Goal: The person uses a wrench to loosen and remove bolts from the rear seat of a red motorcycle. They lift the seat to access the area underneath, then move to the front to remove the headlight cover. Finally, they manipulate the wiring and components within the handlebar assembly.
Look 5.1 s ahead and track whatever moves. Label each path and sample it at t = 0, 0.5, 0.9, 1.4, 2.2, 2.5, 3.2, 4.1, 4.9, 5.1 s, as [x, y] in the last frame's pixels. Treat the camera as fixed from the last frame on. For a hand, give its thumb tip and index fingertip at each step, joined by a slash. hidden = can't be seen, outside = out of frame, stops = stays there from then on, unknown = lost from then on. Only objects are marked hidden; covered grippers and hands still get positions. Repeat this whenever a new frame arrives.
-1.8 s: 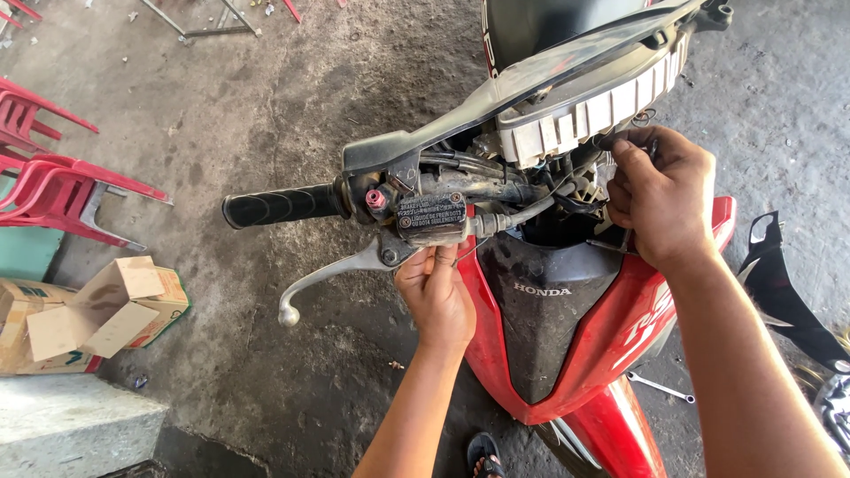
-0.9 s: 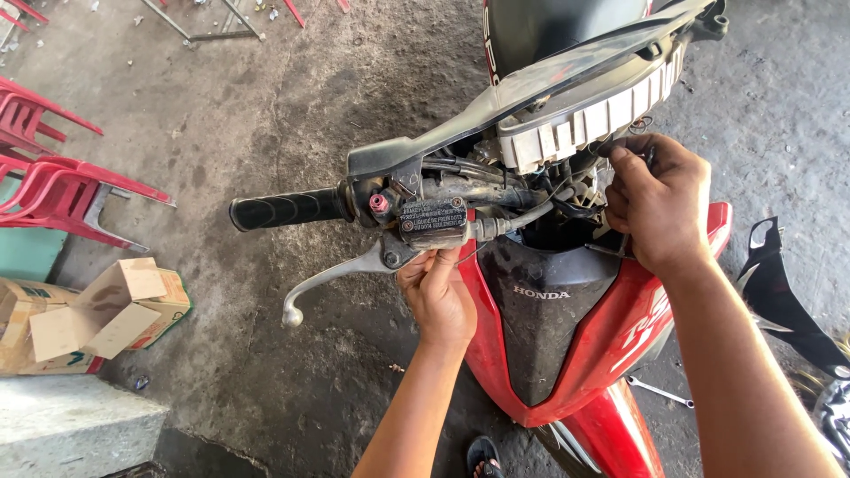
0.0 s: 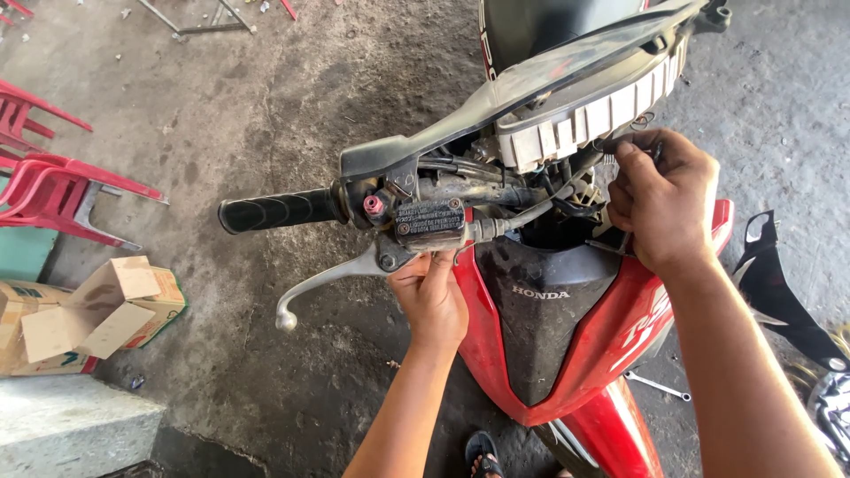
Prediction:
thin black electrical wire: [460, 256] [459, 262] [461, 266] [453, 269] [473, 268] [463, 265] [471, 258] [465, 271] stops
left hand: [448, 249]/[438, 284] [448, 247]/[438, 228] [400, 271]/[419, 234] [386, 258]/[408, 226] [446, 257]/[452, 245] [448, 257]/[433, 270] [433, 258]/[445, 238] [442, 262]/[436, 235] [456, 263]/[470, 245] [450, 260]/[472, 238]
right hand: [628, 148]/[622, 150] [633, 145]/[645, 141] [655, 145]/[661, 147] [674, 142]/[682, 140] [624, 311]/[610, 283] [475, 293]/[488, 250] [471, 260]/[471, 252] [472, 271]/[472, 256] [468, 272]/[468, 253] [474, 271]/[468, 250]

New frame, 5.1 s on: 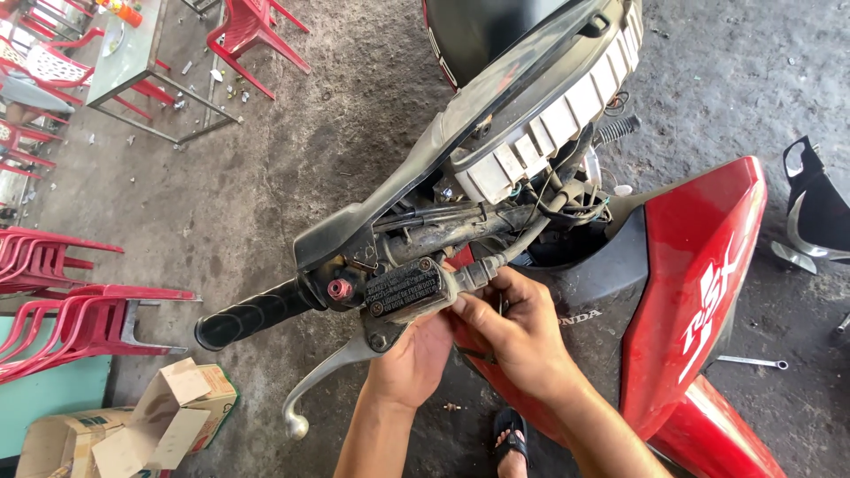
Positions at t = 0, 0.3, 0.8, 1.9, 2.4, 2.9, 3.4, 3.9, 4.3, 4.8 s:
thin black electrical wire: [454, 309] [458, 309] [464, 308] [468, 311] [468, 313] [473, 312] stops
left hand: [432, 302]/[446, 276] [434, 314]/[440, 281] [452, 310]/[436, 283] [453, 308]/[456, 301] [455, 316]/[458, 287] [470, 324]/[462, 292] [455, 316]/[441, 285] [460, 304]/[449, 284] [454, 307]/[459, 279] [457, 314]/[448, 293]
right hand: [459, 305]/[449, 286] [463, 306]/[457, 297] [465, 309]/[461, 297] [480, 301]/[465, 314] [478, 304]/[470, 312] [476, 309]/[463, 302] [476, 312]/[467, 307] [484, 311]/[472, 305] [491, 308]/[491, 317] [494, 302]/[480, 315]

